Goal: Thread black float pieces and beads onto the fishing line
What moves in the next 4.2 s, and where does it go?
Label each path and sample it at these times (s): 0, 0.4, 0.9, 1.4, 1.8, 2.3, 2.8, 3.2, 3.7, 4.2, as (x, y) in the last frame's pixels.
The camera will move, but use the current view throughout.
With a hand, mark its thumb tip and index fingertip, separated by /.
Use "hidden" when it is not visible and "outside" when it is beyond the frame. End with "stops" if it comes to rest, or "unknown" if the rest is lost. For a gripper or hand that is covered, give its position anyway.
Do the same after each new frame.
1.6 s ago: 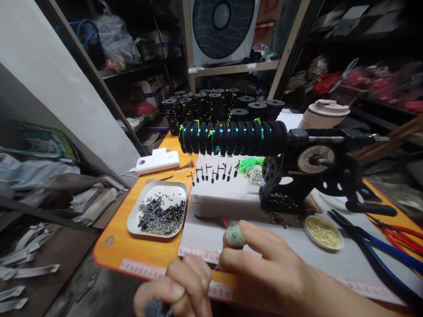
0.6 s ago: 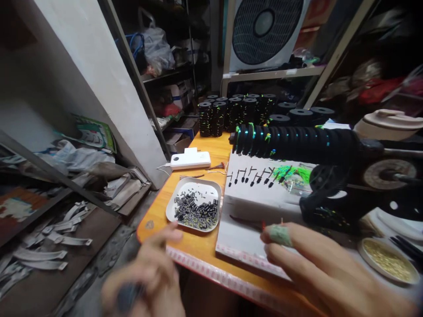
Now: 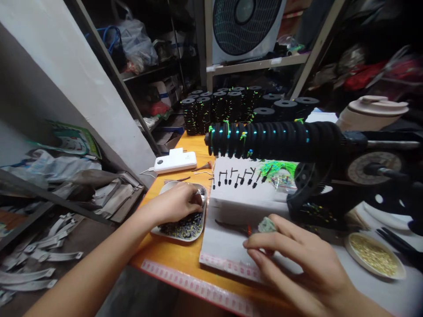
grey bead bundle on wires: hidden hidden (206, 234) (207, 223) (213, 239) (209, 246) (207, 245) (202, 249) (207, 240) (209, 240)
pale green bead bundle: (266, 226) (273, 224) (270, 234) (269, 228) (281, 239) (280, 240) (273, 245) stops
small black float piece: hidden hidden hidden hidden (237, 252) (234, 257) (246, 262) (241, 265) (237, 262) (239, 262)
left hand: (201, 206)/(201, 208) (195, 206)/(197, 208) (230, 247)/(231, 253) (236, 242)/(230, 252) (240, 246)/(234, 240) (232, 252)/(229, 245) (256, 262)/(230, 239) (248, 263)/(223, 241) (238, 256)/(224, 239) (238, 257)/(226, 239)
right hand: (263, 247)/(251, 257) (260, 244)/(251, 252) (258, 249)/(242, 250) (262, 254)/(247, 242) (262, 262)/(249, 264) (274, 269)/(266, 285) (268, 276)/(271, 296) (273, 273)/(279, 297) (269, 277)/(279, 298) (271, 277)/(279, 298)

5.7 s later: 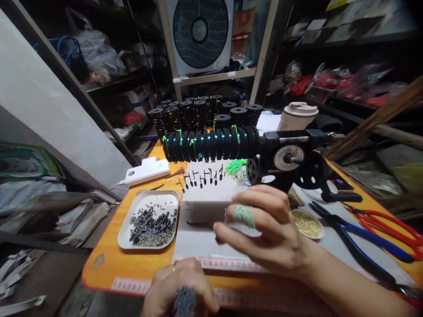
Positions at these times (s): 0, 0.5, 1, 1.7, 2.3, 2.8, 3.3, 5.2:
grey bead bundle on wires: hidden hidden (171, 240) (185, 253) (183, 253) (154, 266) (103, 289) hidden
pale green bead bundle: (243, 215) (200, 248) (213, 231) (218, 218) (217, 222) (218, 222) (221, 213) (227, 274)
right hand: (223, 221)/(217, 229) (202, 293)/(187, 270) (210, 254)/(205, 268) (213, 238)/(205, 250) (213, 243)/(201, 257) (208, 245)/(197, 250) (223, 242)/(215, 252) (229, 299)/(228, 294)

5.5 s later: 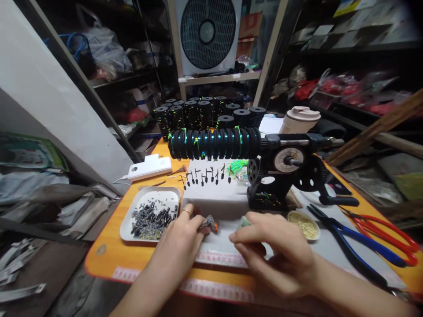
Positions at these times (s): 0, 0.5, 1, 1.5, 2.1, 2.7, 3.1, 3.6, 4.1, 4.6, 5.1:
grey bead bundle on wires: (209, 221) (189, 230) (205, 247) (208, 252) (182, 236) (186, 237) (170, 241) (173, 249) (186, 248) (199, 247) (208, 225)
pale green bead bundle: (245, 223) (236, 216) (237, 218) (235, 219) (236, 216) (236, 222) (237, 222) (227, 224) (248, 213) (237, 219) (245, 208)
orange bead bundle on wires: (215, 227) (204, 228) (218, 242) (218, 246) (192, 238) (196, 239) (185, 239) (189, 249) (203, 238) (216, 228) (216, 228)
left hand: (202, 224)/(208, 228) (214, 232)/(208, 231) (217, 240)/(220, 249) (214, 244)/(222, 254) (208, 239)/(203, 244) (211, 240)/(207, 242) (193, 236)/(191, 236) (193, 243)/(190, 246) unknown
right hand: (243, 240)/(235, 250) (227, 233)/(222, 240) (229, 235)/(223, 240) (229, 239)/(224, 244) (231, 235)/(221, 240) (229, 242)/(217, 245) (232, 240)/(226, 248) (230, 251)/(212, 237) (250, 247)/(257, 267) (244, 242)/(240, 256) (235, 230)/(229, 236)

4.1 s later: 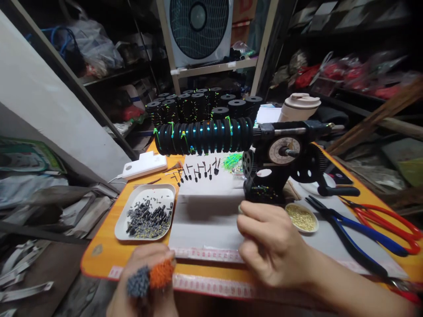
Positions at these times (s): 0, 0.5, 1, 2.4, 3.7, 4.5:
grey bead bundle on wires: (176, 247) (190, 245) (198, 223) (196, 229) (183, 240) (185, 246)
pale green bead bundle: (241, 209) (230, 215) (236, 204) (234, 204) (226, 219) (230, 218)
orange bead bundle on wires: (196, 235) (208, 226) stops
right hand: (243, 244)/(249, 264) (236, 238)/(232, 253) (227, 227)/(219, 234) (226, 227)/(219, 235) (220, 241)/(212, 249) (224, 243)/(219, 249)

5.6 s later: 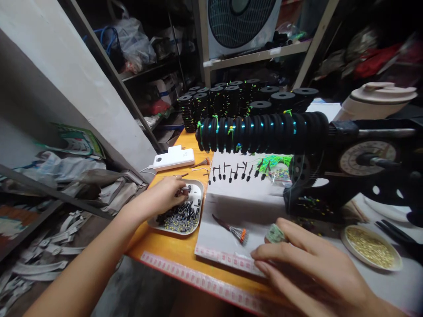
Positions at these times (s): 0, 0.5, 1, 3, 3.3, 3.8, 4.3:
grey bead bundle on wires: hidden (218, 224) (222, 231) hidden (237, 235) (246, 248) (218, 235)
pale green bead bundle: (275, 234) (290, 227) (290, 229) (264, 241) (271, 216) (277, 221) (273, 216)
tiny brass-tipped float piece: hidden (252, 236) (257, 248) hidden hidden hidden hidden
left hand: (185, 194)/(187, 198) (253, 235)/(240, 240) (263, 244)/(241, 249) unknown
right hand: (269, 256)/(258, 267) (275, 252)/(285, 270) (277, 261)/(284, 272) (264, 268)/(252, 274) (256, 240)/(251, 249) (268, 249)/(258, 254) (262, 238)/(255, 244)

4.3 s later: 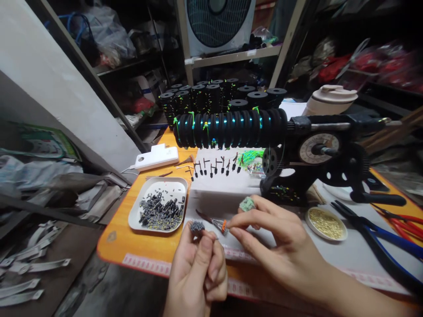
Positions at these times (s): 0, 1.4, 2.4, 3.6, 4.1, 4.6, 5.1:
grey bead bundle on wires: (197, 227) (205, 227) (160, 237) (198, 221) (207, 236) (183, 227) (190, 225)
pale green bead bundle: (247, 204) (252, 201) (257, 205) (252, 204) (250, 206) (242, 211) (245, 211)
orange bead bundle on wires: (223, 226) (223, 226) (223, 226) (220, 221) (228, 233) (198, 226) (205, 225)
left hand: (212, 232)/(212, 244) (215, 234)/(216, 255) (179, 232)/(188, 239) (226, 218)/(219, 225) (232, 228)/(228, 241) (212, 226)/(209, 234) (218, 227)/(214, 237)
right hand: (237, 225)/(230, 232) (238, 221)/(231, 226) (248, 232)/(247, 242) (239, 224)/(233, 228) (240, 232)/(240, 239) (235, 230)/(227, 236) (237, 228)/(225, 233)

